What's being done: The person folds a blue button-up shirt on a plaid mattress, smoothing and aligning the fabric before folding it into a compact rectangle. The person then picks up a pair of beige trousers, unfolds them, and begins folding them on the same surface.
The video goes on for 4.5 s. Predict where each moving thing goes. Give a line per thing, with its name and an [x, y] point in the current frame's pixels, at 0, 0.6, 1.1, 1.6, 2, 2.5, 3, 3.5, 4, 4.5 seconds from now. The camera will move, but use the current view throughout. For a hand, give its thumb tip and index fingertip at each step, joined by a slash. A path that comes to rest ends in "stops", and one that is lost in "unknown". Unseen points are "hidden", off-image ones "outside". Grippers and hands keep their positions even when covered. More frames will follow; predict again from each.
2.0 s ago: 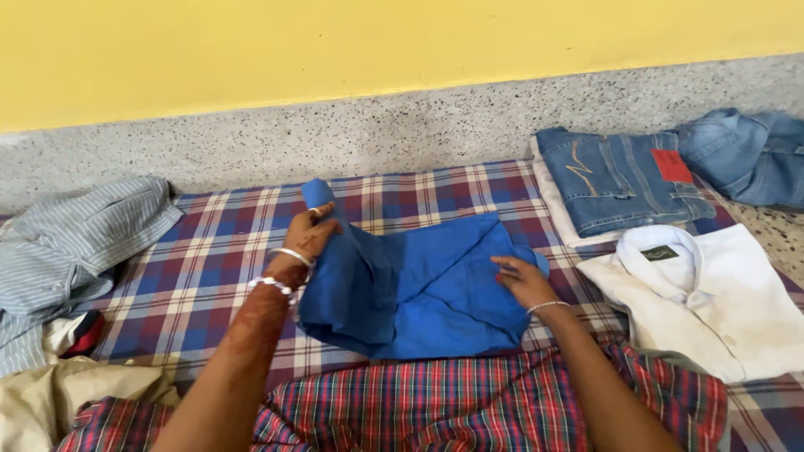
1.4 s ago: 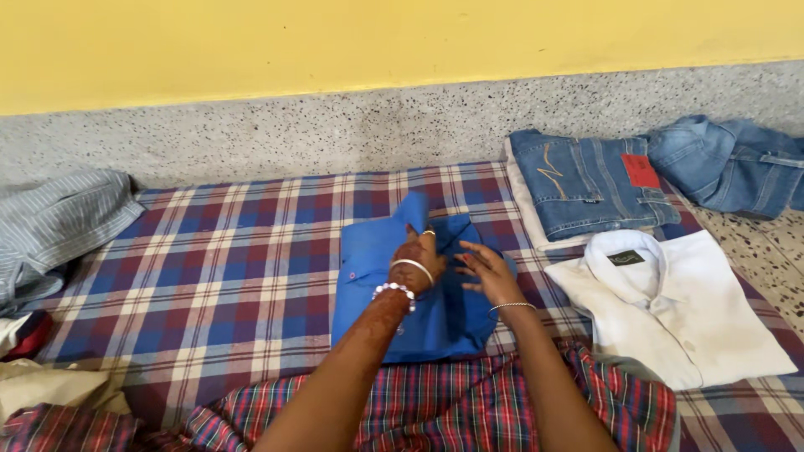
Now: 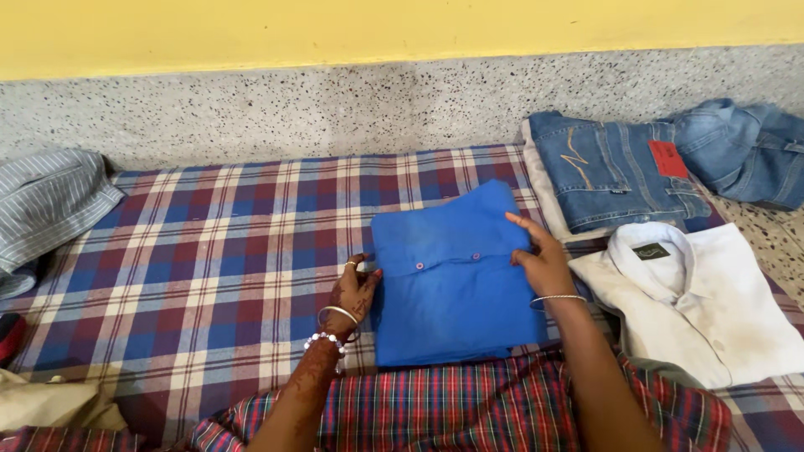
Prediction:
blue button-up shirt: [455, 279] [451, 285] [454, 285] [413, 245] [354, 166] [379, 272] [381, 280] [377, 283] [383, 281] [374, 269]
left hand: [378, 272]/[366, 257] [398, 275]/[377, 275] [410, 280]/[385, 263] [366, 218]/[361, 184] [354, 202]/[382, 167] [379, 336]/[411, 300] [401, 351]/[397, 324] [309, 290]/[292, 275] [311, 261]/[297, 263] [285, 229]/[277, 234]
right hand: [514, 259]/[506, 218] [494, 272]/[498, 241] [487, 260]/[493, 230] [492, 257]/[496, 226] [495, 266]/[490, 227] [491, 267]/[488, 231] [468, 285]/[460, 258] [445, 297]/[444, 257] [442, 274]/[449, 246] [415, 239]/[422, 203]

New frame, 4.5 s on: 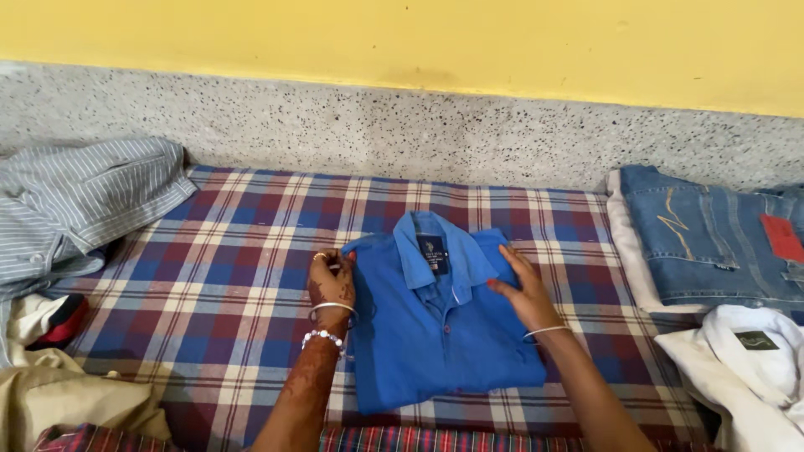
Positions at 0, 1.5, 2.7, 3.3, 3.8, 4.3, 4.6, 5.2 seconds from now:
blue button-up shirt: [440, 314] [458, 307] [466, 323] stops
left hand: [350, 254]/[340, 257] [388, 313]/[377, 304] [451, 348]/[456, 309] [452, 353]/[464, 291] [450, 350]/[462, 286] [452, 348]/[464, 301] stops
right hand: [489, 287]/[500, 248] [519, 324]/[541, 287] [501, 333]/[492, 311] [494, 345]/[476, 304] [476, 362]/[461, 305] [472, 357]/[463, 307] [499, 329]/[488, 314] [502, 274]/[511, 254]

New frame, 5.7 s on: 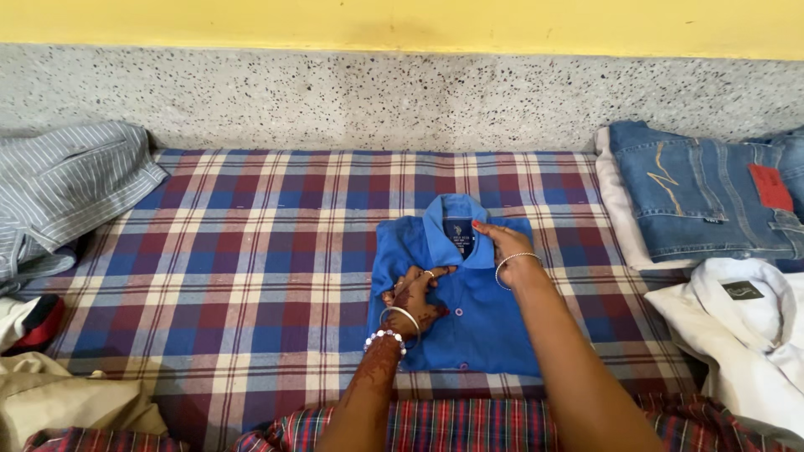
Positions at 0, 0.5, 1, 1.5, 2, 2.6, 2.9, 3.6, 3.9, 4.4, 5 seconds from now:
left hand: [446, 317]/[452, 272] [445, 316]/[451, 271] [445, 317]/[449, 273] [443, 315]/[450, 272] [442, 313]/[450, 271] [441, 244]/[426, 253] [436, 236]/[422, 237] [440, 255]/[424, 249] [450, 257]/[424, 241] [450, 261]/[440, 256] [421, 324]/[386, 273]
right hand: [476, 226]/[479, 229] [486, 232]/[491, 234] [479, 235]/[481, 221] [480, 240]/[486, 238] [469, 256]/[483, 248] [460, 272]/[457, 249] [463, 270]/[458, 248] [467, 270]/[457, 246] [467, 269]/[461, 247] [461, 273]/[467, 240] [483, 294]/[472, 246]

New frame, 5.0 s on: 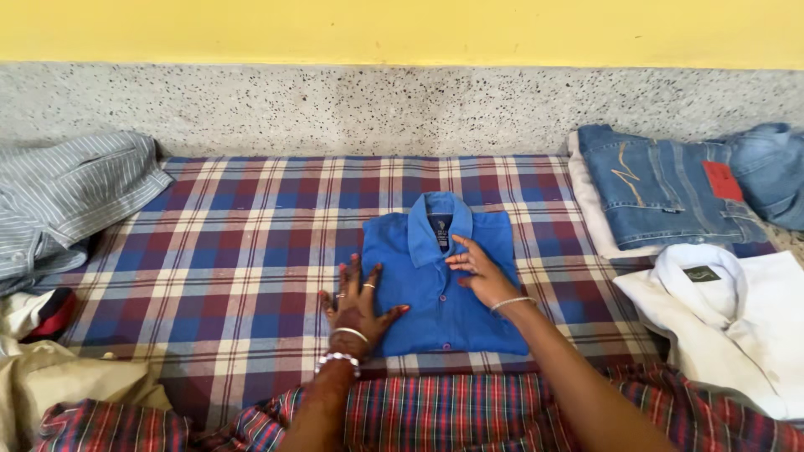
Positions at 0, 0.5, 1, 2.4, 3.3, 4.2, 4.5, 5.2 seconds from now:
blue button-up shirt: [442, 280] [442, 280] [440, 279] [465, 284] [713, 282] [793, 319] outside [778, 328]
left hand: [407, 310]/[375, 266] [381, 295]/[355, 268] [376, 293]/[357, 269] [393, 304]/[380, 283] [597, 294]/[571, 253] [675, 307]/[629, 266] [656, 286]/[606, 245] [565, 257]/[534, 228]
right hand: [464, 283]/[453, 240] [527, 278]/[523, 280] [510, 282]/[511, 290] [524, 310]/[524, 253] [761, 314]/[756, 253] [779, 314]/outside [686, 307]/[711, 265] [643, 279]/[670, 244]

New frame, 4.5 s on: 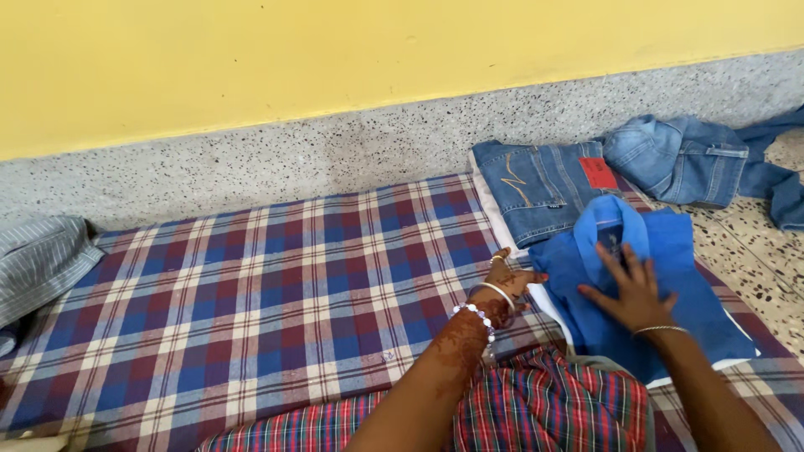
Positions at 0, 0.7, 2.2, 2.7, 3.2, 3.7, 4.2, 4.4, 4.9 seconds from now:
blue button-up shirt: [641, 291] [595, 273] stops
beige trousers: [31, 443] [31, 443] [31, 443] [31, 443] [31, 443] [31, 443] [31, 443] outside outside
left hand: [546, 279]/[508, 249] [462, 267]/[438, 244] [267, 272]/[223, 213] [123, 317]/[54, 258] outside outside outside outside outside
right hand: [582, 294]/[598, 251] [551, 274]/[570, 238] [323, 232]/[315, 207] [184, 277]/[177, 242] [53, 334]/[45, 273] outside outside outside outside

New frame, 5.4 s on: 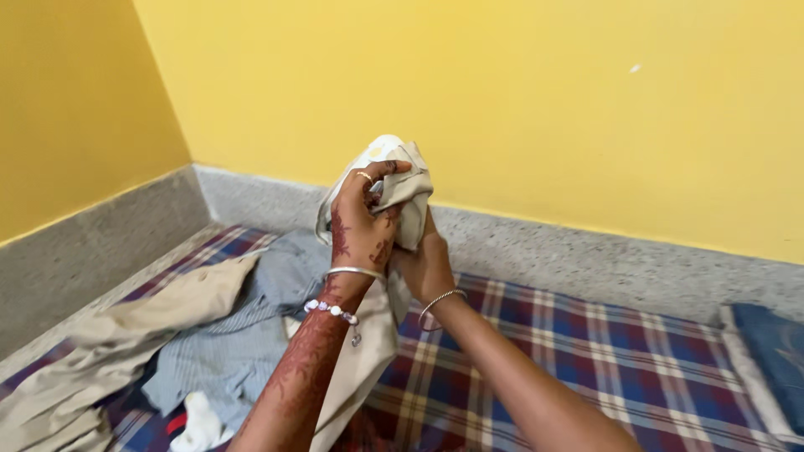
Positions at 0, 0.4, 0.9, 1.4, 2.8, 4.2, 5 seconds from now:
beige trousers: [371, 276] [453, 300] [501, 296] [552, 225] [620, 373] [562, 388] [556, 392]
left hand: [399, 207]/[403, 165] [475, 219]/[456, 144] [492, 337]/[433, 214] [458, 217]/[469, 192] [601, 282]/[576, 274] [560, 402]/[541, 368] [544, 410]/[527, 398]
right hand: [390, 241]/[415, 196] [471, 230]/[478, 201] [529, 201]/[525, 164] [634, 172]/[643, 132] [628, 326]/[628, 263] [588, 421]/[570, 382] [582, 404]/[579, 383]

